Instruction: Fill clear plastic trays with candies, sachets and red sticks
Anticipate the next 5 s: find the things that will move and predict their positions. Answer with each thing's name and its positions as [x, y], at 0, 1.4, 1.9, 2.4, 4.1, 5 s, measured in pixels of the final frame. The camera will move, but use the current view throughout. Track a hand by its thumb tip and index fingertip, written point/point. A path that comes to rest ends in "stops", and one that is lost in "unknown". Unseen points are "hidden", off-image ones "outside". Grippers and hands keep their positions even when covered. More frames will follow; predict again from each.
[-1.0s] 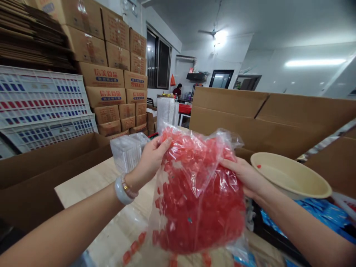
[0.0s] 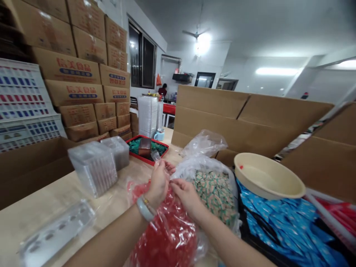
clear plastic candy bag: [164, 226] [167, 204] [161, 227] [160, 236] [167, 214] [162, 190]
batch of red candies: [164, 231] [168, 205] [162, 227] [160, 236] [158, 211] [150, 190]
left hand: [166, 161]/[166, 162] [196, 141]/[194, 144] outside/[137, 264] outside [136, 172]/[136, 170] [155, 232]/[157, 208]
right hand: [172, 182]/[170, 183] [200, 143]/[199, 146] [205, 256]/[191, 223] [211, 252]/[190, 226] [182, 170]/[178, 171] [173, 153]/[174, 154]

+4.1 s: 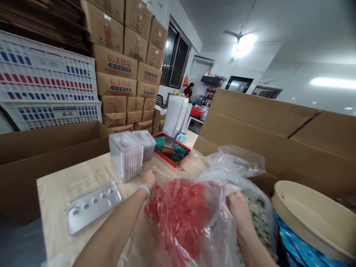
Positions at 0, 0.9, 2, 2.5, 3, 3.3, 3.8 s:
clear plastic candy bag: [188, 221] [190, 196] [185, 185] [177, 170] [175, 161] [174, 161] [179, 159]
batch of red candies: [179, 215] [177, 192] [183, 200] [172, 187] [167, 191] [167, 194] [166, 196]
left hand: [162, 168]/[161, 167] [189, 242]/[193, 218] [166, 182]/[166, 179] unknown
right hand: [220, 183]/[214, 182] [212, 161]/[213, 162] [196, 166]/[195, 165] [188, 150]/[189, 150] unknown

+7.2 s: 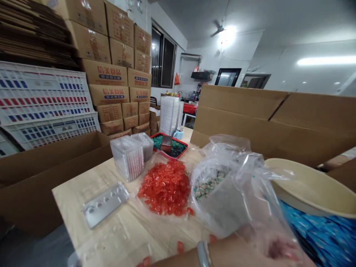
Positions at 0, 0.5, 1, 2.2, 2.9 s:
clear plastic candy bag: [248, 204] [247, 196] [227, 169] [190, 168] [194, 171]
left hand: outside/[305, 251] outside [242, 215]/[238, 209] [219, 182]/[221, 181] [228, 194]/[221, 190]

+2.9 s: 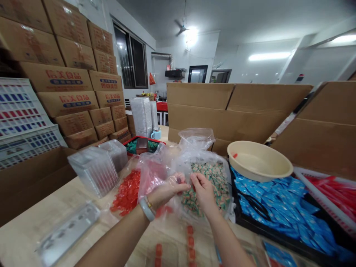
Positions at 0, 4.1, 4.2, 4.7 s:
clear plastic candy bag: [159, 172] hidden [262, 143] [193, 143]
left hand: [189, 187]/[184, 185] [217, 158]/[225, 150] unknown

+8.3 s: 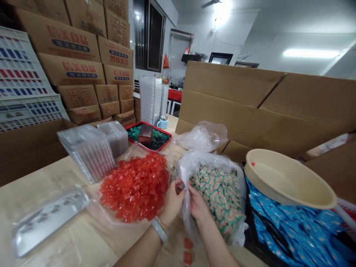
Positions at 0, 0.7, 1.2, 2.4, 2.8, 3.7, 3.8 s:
left hand: [185, 190]/[183, 181] [186, 188]/[184, 192] [183, 186]/[182, 188] unknown
right hand: [186, 182]/[181, 184] [187, 185]/[185, 189] [186, 189]/[187, 190] [196, 216]/[195, 219] [199, 213]/[200, 217] [188, 196]/[184, 191] [188, 194]/[185, 188]

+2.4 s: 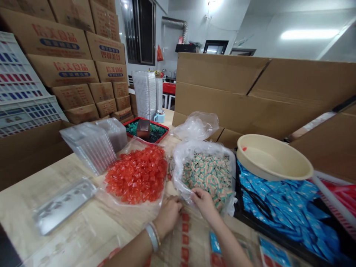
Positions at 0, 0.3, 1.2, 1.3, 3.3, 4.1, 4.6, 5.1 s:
right hand: [191, 194]/[190, 197] [193, 191]/[194, 195] [184, 179]/[181, 175] [184, 177]/[181, 172] [175, 173]/[175, 176] [177, 170]/[174, 173] [177, 170]/[178, 175] [181, 171]/[182, 175]

